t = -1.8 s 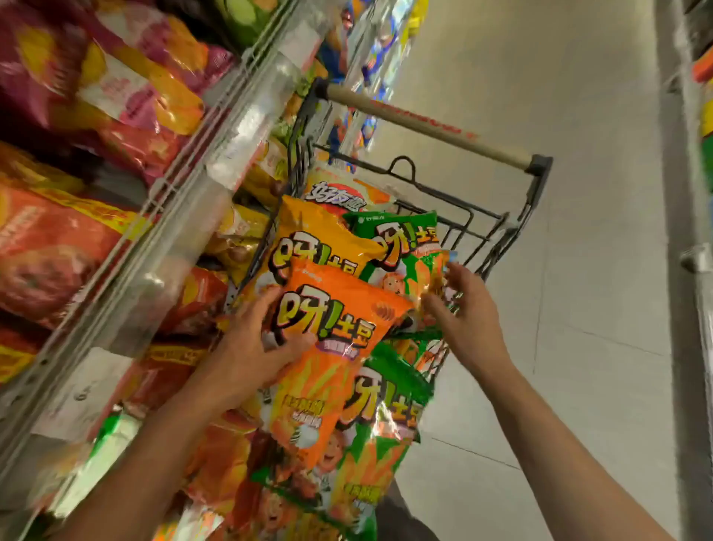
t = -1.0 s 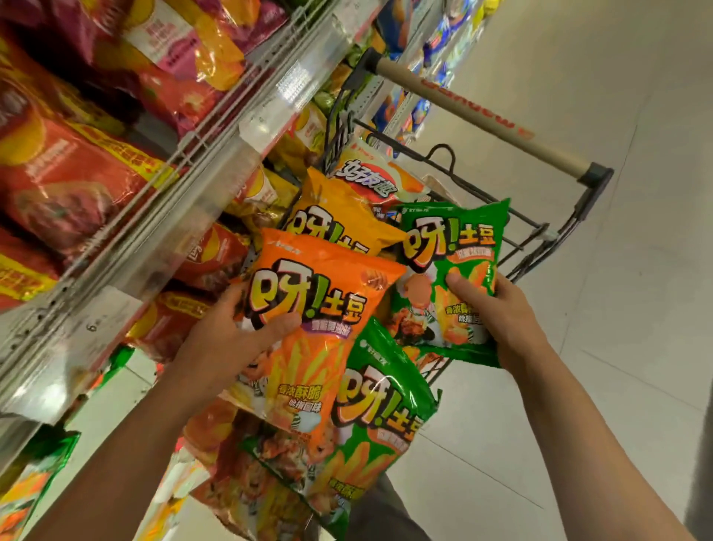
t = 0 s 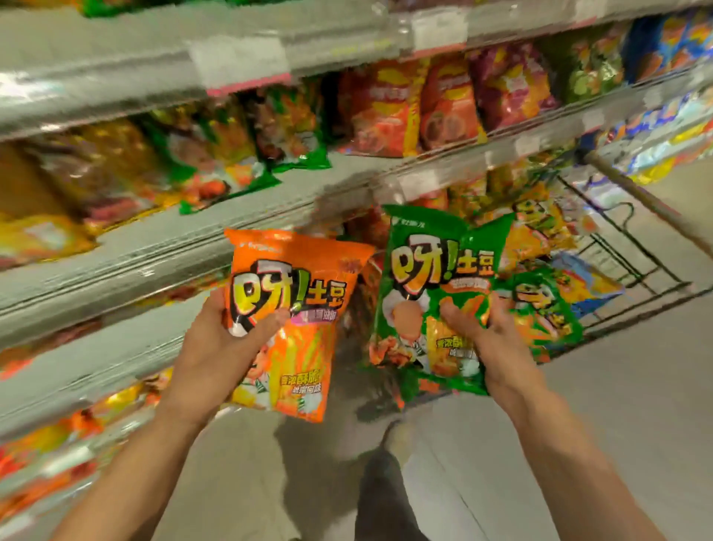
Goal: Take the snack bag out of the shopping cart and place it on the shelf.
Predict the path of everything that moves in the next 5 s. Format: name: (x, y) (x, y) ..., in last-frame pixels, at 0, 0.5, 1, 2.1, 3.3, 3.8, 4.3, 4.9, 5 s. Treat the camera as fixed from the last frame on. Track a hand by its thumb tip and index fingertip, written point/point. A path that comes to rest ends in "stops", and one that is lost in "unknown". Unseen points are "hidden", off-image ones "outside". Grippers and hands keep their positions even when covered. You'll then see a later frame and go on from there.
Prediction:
orange potato stick bag: (290, 321) (146, 434) (238, 337) (283, 301) (107, 396) outside outside outside outside
green potato stick bag: (437, 296) (320, 368) (315, 277) (334, 250) stops
left hand: (287, 308)/(262, 290) (163, 406)/(140, 392) (233, 335)/(219, 339) (272, 307)/(249, 311) (114, 390)/(94, 394) outside outside outside outside
right hand: (444, 309)/(453, 283) (321, 375)/(322, 350) (316, 275)/(315, 269) (335, 237)/(333, 232) (217, 336)/(207, 315) (78, 427)/(71, 379) (72, 441)/(69, 379) (88, 447)/(85, 385) (69, 449)/(67, 384)

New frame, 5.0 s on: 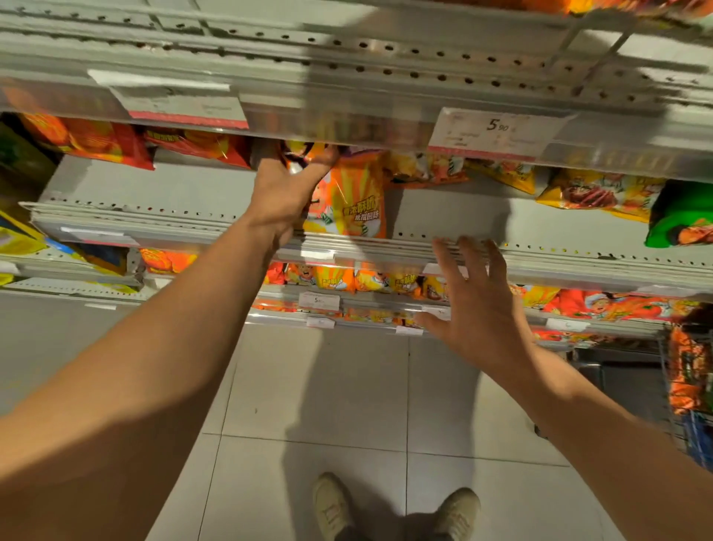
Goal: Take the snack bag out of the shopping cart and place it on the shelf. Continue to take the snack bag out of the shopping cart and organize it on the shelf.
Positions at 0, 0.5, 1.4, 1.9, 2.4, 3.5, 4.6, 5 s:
left hand: (340, 150)/(323, 148) (343, 185)/(331, 182) (568, 299)/(574, 233) outside outside outside outside (698, 468)/(669, 424)
right hand: (415, 320)/(442, 243) (407, 312)/(427, 233) (599, 322)/(649, 252) outside outside outside outside outside

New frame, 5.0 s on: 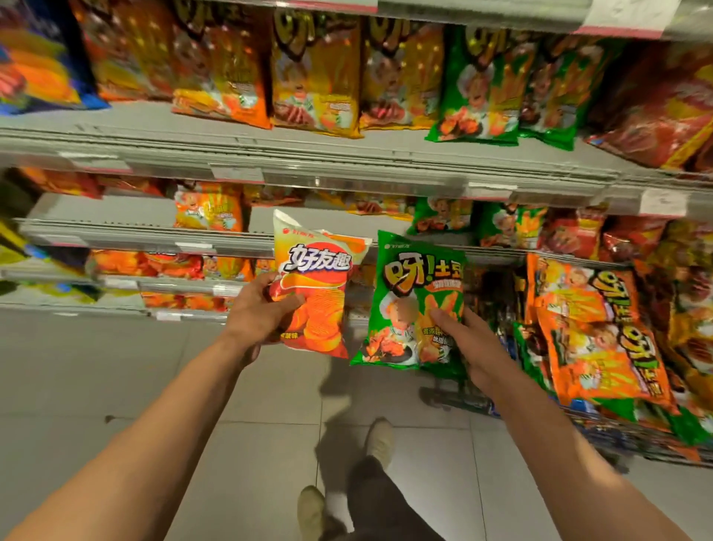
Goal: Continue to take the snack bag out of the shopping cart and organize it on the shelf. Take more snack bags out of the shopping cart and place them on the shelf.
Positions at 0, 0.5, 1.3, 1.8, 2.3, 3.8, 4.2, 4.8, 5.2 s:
green potato stick bag: (416, 303) (386, 229) (381, 225) stops
orange and white chip bag: (315, 284) (313, 249) (305, 235) (226, 231) (86, 211) (42, 197) (48, 198) stops
left hand: (304, 297)/(296, 282) (306, 255)/(293, 248) (297, 237)/(284, 235) (215, 237)/(206, 234) (72, 213)/(69, 205) (72, 232)/(62, 206) (78, 241)/(70, 218) (348, 257)/(349, 233) (564, 284)/(581, 256)
right hand: (429, 309)/(430, 303) (398, 214)/(400, 211) (390, 214)/(402, 221) (295, 235)/(295, 226) (142, 244)/(147, 226) (118, 261)/(126, 222) (112, 252)/(124, 210) (404, 309)/(412, 287) (601, 380)/(631, 379)

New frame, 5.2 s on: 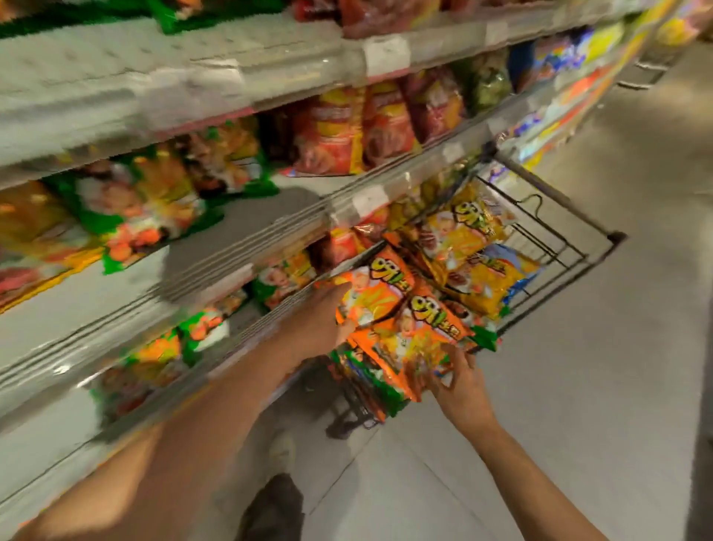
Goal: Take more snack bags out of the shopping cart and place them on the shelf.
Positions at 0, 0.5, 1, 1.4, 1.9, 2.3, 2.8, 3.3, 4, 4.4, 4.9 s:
orange potato stick bag: (373, 287) (378, 290) (370, 294) (371, 307) (297, 390) outside outside outside outside outside outside
orange potato stick bag: (412, 338) (415, 333) (414, 337) (433, 352) (390, 399) outside outside outside outside outside outside
left hand: (351, 318)/(347, 281) (379, 293)/(364, 267) (368, 299)/(354, 283) (370, 321)/(343, 296) (281, 415)/(266, 389) outside outside outside outside outside outside
right hand: (426, 375)/(440, 353) (421, 346)/(436, 344) (421, 348)/(431, 341) (448, 367)/(453, 344) (401, 420)/(404, 385) outside/(241, 527) outside outside outside outside outside

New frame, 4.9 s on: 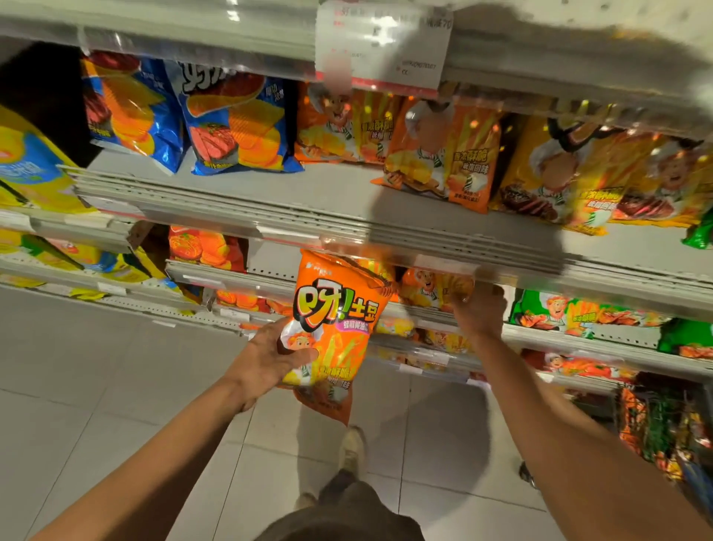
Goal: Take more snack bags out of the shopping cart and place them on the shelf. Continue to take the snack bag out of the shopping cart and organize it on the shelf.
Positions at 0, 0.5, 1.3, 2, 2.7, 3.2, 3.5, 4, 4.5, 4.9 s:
orange potato stick bag: (332, 332) (339, 360) (368, 161) (355, 165) (361, 163) stops
orange potato stick bag: (437, 290) (432, 286) (426, 281) stops
left hand: (318, 354)/(319, 326) (316, 385)/(317, 352) (353, 141)/(345, 131) (351, 197)/(291, 143) (562, 451)/(553, 388) outside outside outside outside outside
right hand: (451, 296)/(466, 288) (421, 305)/(415, 280) (425, 267)/(443, 225) (427, 280)/(438, 225) outside/(658, 504) outside outside outside outside outside

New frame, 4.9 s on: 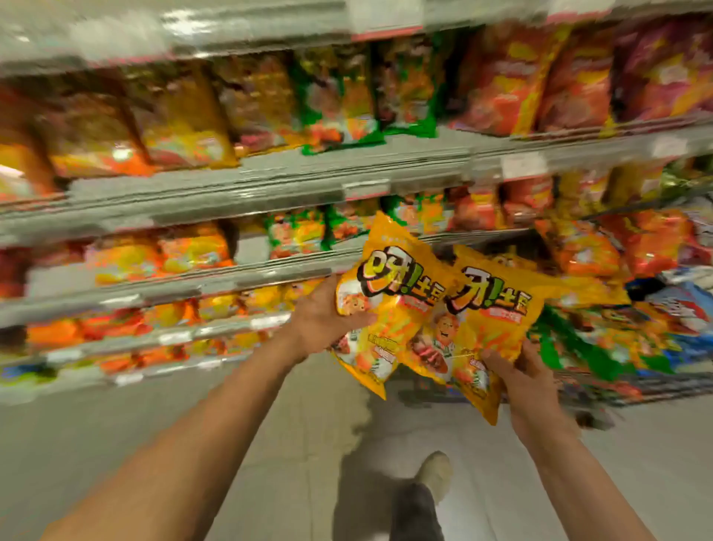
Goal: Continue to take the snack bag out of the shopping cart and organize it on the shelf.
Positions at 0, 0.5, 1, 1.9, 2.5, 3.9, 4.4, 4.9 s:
yellow potato stick bag: (390, 301) (150, 378) (224, 296) (215, 293) (222, 314) (112, 146) (143, 121) (157, 118)
yellow potato stick bag: (481, 326) (312, 358) (337, 309) (327, 305) (331, 330) (278, 133) (271, 138) (267, 134)
left hand: (376, 315)/(361, 285) (157, 387)/(145, 365) (225, 307)/(217, 292) (216, 307)/(207, 296) (222, 331)/(216, 317) (115, 158)/(102, 158) (140, 126)/(125, 129) (152, 113)/(132, 113)
right hand: (484, 351)/(490, 340) (316, 379)/(319, 360) (346, 313)/(344, 302) (332, 314)/(331, 304) (330, 340)/(332, 329) (287, 107)/(292, 111) (289, 128)/(281, 126) (283, 127)/(276, 123)

